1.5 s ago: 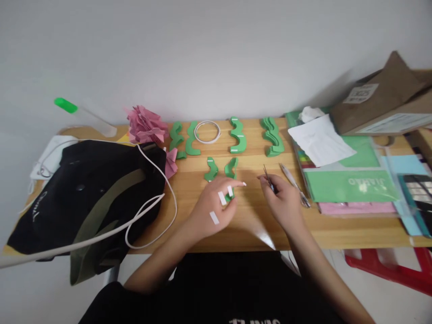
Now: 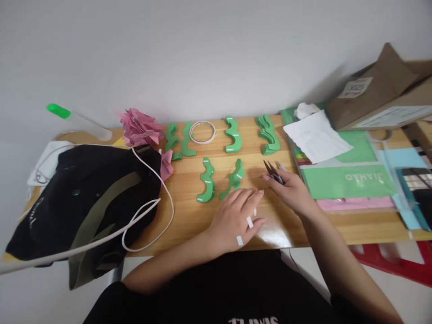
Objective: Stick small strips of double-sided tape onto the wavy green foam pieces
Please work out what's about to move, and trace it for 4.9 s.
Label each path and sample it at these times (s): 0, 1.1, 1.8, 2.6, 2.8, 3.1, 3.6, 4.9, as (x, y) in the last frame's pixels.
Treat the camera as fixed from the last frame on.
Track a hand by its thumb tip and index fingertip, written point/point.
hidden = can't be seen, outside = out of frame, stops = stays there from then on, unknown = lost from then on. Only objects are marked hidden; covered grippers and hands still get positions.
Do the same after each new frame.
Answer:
black thread snips with blue handles: (275, 176) (242, 192) (244, 192) (244, 193) (244, 194) (244, 192) (264, 192) (249, 192)
left hand: (265, 220)/(264, 194) (233, 227)/(238, 216) (240, 236)/(239, 215) (238, 232)/(238, 215) stops
right hand: (261, 175)/(259, 180) (239, 194)/(245, 168) (243, 193)/(246, 168) (243, 193)/(245, 167) (243, 194)/(245, 168) (242, 194)/(244, 168) (246, 191)/(250, 197) (238, 194)/(244, 203)

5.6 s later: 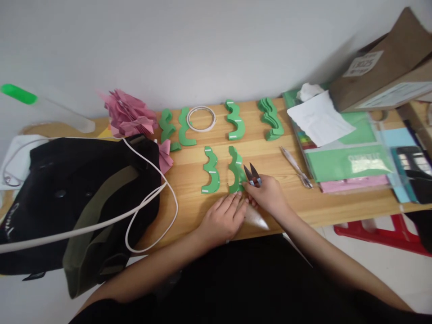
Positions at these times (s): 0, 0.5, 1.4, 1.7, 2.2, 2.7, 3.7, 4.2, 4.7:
black thread snips with blue handles: (253, 177) (247, 175) (247, 200) (250, 202) (273, 185) (290, 190) (299, 178) stops
wavy green foam piece: (236, 170) (238, 169) (240, 169) (242, 169) (244, 178) stops
small white tape strip: hidden hidden hidden hidden hidden (236, 203) (262, 174) (263, 172) (263, 168)
left hand: (244, 217)/(247, 201) (243, 216)/(246, 201) (243, 216)/(242, 206) (243, 216)/(244, 204) (241, 221)/(252, 212) (248, 210)/(262, 187) (254, 182)/(255, 180) (258, 178)/(260, 180) (261, 174)/(262, 172)
right hand: (242, 182)/(250, 190) (242, 181)/(245, 185) (252, 196)/(238, 184) (254, 198)/(244, 185) (262, 183)/(256, 186) (264, 197)/(265, 204) (271, 183)/(268, 188) (271, 181)/(261, 176) (272, 179)/(261, 172)

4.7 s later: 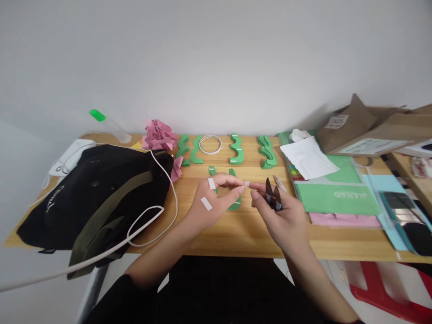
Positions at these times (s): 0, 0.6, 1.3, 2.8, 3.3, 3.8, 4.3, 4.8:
black thread snips with blue handles: (273, 196) (268, 180) (247, 193) (249, 185) (249, 185) (249, 184) (245, 201) (257, 183)
small white tape strip: (247, 184) (251, 183) (237, 163) (238, 164) (237, 164) (220, 173) (233, 187) (236, 180)
left hand: (245, 188)/(246, 187) (249, 186)/(246, 187) (237, 166)/(235, 169) (238, 167)/(238, 167) (239, 167)/(238, 168) (222, 161)/(223, 163) (234, 181)/(231, 164) (231, 178)/(229, 167)
right hand: (253, 193)/(247, 187) (253, 184)/(258, 163) (245, 193)/(232, 196) (251, 181)/(242, 197) (251, 182)/(244, 199) (250, 193)/(245, 203) (244, 209)/(245, 208) (249, 187)/(246, 191)

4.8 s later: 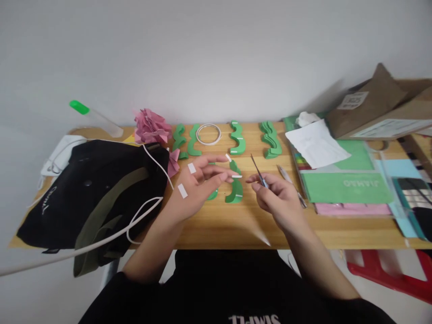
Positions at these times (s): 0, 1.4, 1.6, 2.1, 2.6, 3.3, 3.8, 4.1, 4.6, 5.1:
black thread snips with blue handles: (261, 177) (283, 177) (279, 177) (267, 178) (249, 159) (246, 160) (245, 161) (241, 164) (237, 166) (238, 162)
small white tape strip: (237, 176) (263, 175) (260, 176) (251, 180) (234, 164) (232, 162) (232, 163) (233, 164) hidden hidden
left hand: (231, 175)/(229, 161) (238, 229)/(240, 207) (238, 228)/(239, 208) (237, 228)/(239, 208) stops
right hand: (252, 183)/(249, 186) (269, 176)/(269, 178) (265, 177)/(265, 178) (253, 177)/(257, 183) (234, 163)/(238, 167) (234, 162)/(236, 165) (235, 165)/(235, 168) (238, 168)/(234, 170) (237, 170)/(237, 169) (236, 167)/(239, 170)

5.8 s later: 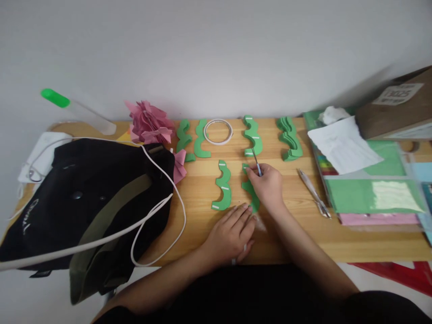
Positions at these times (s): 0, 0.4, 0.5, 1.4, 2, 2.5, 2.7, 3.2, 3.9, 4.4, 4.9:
black thread snips with blue handles: (257, 165) (259, 163) (259, 164) (254, 163) (255, 163) (251, 164) (248, 164) (265, 164) (267, 176) (291, 208) (290, 196)
small white tape strip: hidden hidden hidden hidden hidden hidden hidden hidden hidden (270, 214) (270, 202)
left hand: (251, 239)/(255, 218) (253, 239)/(255, 219) (253, 238)/(255, 219) (252, 240)/(256, 219) (252, 239)/(255, 218) (252, 240)/(255, 218) (251, 240)/(256, 218) (251, 239)/(254, 219) (254, 237)/(258, 216) (265, 239)/(273, 217) (257, 244)/(256, 216)
right hand: (247, 168)/(248, 172) (248, 167)/(249, 174) (247, 167)/(249, 174) (248, 168)/(248, 172) (248, 166)/(248, 171) (246, 168)/(249, 173) (247, 168)/(251, 172) (261, 167)/(258, 168) (263, 177)/(256, 172) (276, 214)/(273, 222) (276, 204)/(276, 209)

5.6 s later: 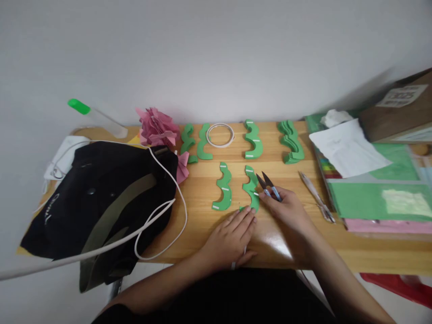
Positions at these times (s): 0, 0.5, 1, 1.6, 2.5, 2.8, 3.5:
black thread snips with blue handles: (269, 187) (269, 187) (263, 186) (263, 186) (257, 187) (255, 184) (260, 182)
right hand: (257, 193)/(268, 202) (257, 193)/(266, 200) (253, 192)/(262, 199) (254, 192)/(259, 198) (252, 192)/(256, 197) (251, 192)/(254, 195) (255, 196)/(265, 196)

